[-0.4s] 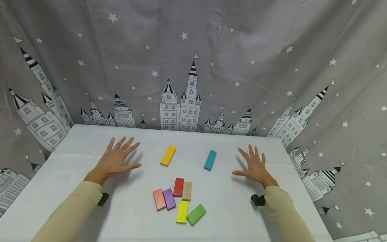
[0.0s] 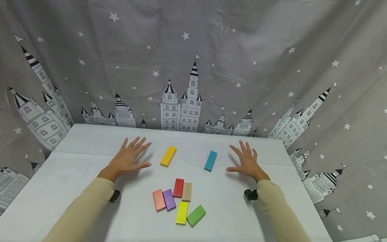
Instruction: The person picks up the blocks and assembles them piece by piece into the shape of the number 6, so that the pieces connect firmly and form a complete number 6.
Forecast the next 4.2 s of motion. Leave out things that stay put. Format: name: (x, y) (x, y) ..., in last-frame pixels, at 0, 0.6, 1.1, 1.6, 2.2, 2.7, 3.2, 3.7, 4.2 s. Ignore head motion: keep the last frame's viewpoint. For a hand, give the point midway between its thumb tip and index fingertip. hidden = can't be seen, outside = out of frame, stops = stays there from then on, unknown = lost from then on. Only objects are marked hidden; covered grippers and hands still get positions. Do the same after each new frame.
blue wooden block: (210, 161) (210, 161) (210, 161) (210, 161) (211, 163) (210, 163) (209, 161) (203, 156) (196, 152)
left hand: (144, 154) (156, 155) (163, 158) stops
right hand: (221, 157) (210, 156) (203, 157) (201, 159) (201, 162) (201, 164) (202, 161) (196, 157) (190, 152)

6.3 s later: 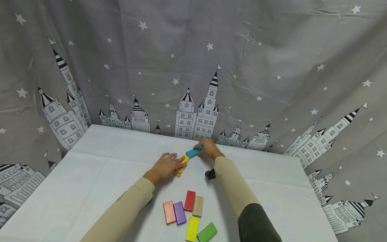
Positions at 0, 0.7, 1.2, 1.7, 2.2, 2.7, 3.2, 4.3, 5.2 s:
red wooden block: (190, 200) (190, 200) (190, 200) (190, 200) (190, 200) (190, 200) (190, 200) (189, 194) (186, 188)
right hand: (188, 152) (188, 150) (189, 156) (186, 173) (182, 188) (181, 199) (182, 200) (181, 194) (178, 187)

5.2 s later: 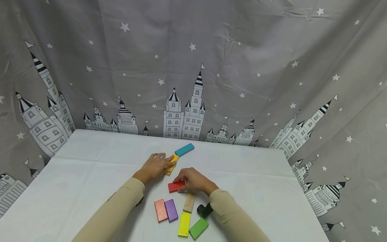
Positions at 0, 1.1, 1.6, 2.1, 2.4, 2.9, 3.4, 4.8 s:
right hand: (168, 186) (166, 179) (166, 179) (167, 178) (172, 179) (177, 195) (180, 204) (181, 198)

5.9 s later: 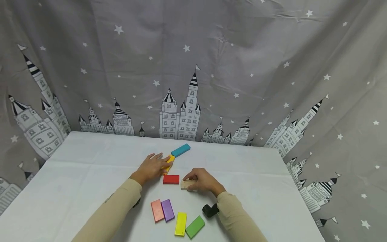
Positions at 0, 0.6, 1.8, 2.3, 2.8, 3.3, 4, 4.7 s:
green wooden block: (195, 227) (195, 227) (195, 227) (195, 227) (195, 227) (195, 226) (196, 220) (203, 200)
right hand: (179, 184) (178, 179) (178, 179) (184, 190) (187, 215) (186, 225) (186, 223) (192, 200)

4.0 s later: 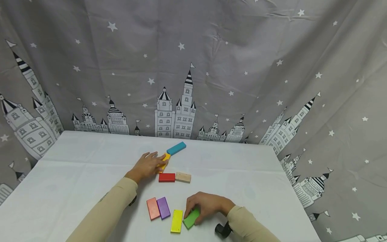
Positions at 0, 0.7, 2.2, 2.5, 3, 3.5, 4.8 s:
green wooden block: (192, 218) (199, 198) (198, 184) (198, 184) (197, 184) (197, 185) (196, 187)
right hand: (182, 220) (188, 198) (187, 181) (187, 181) (186, 181) (187, 185) (187, 187)

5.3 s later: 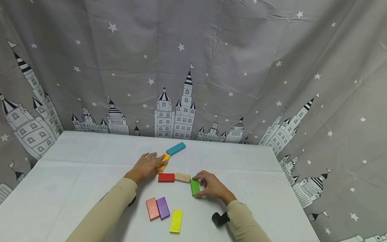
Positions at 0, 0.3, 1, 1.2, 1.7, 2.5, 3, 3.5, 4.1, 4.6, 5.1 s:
bright yellow wooden block: (176, 221) (176, 221) (176, 221) (176, 221) (177, 224) (178, 219) (179, 212) (181, 206) (184, 202) (187, 201) (188, 200)
right hand: (186, 187) (185, 187) (173, 210) (170, 219) (167, 230) (166, 223) (167, 215) (168, 207) (172, 202) (174, 201) (175, 200)

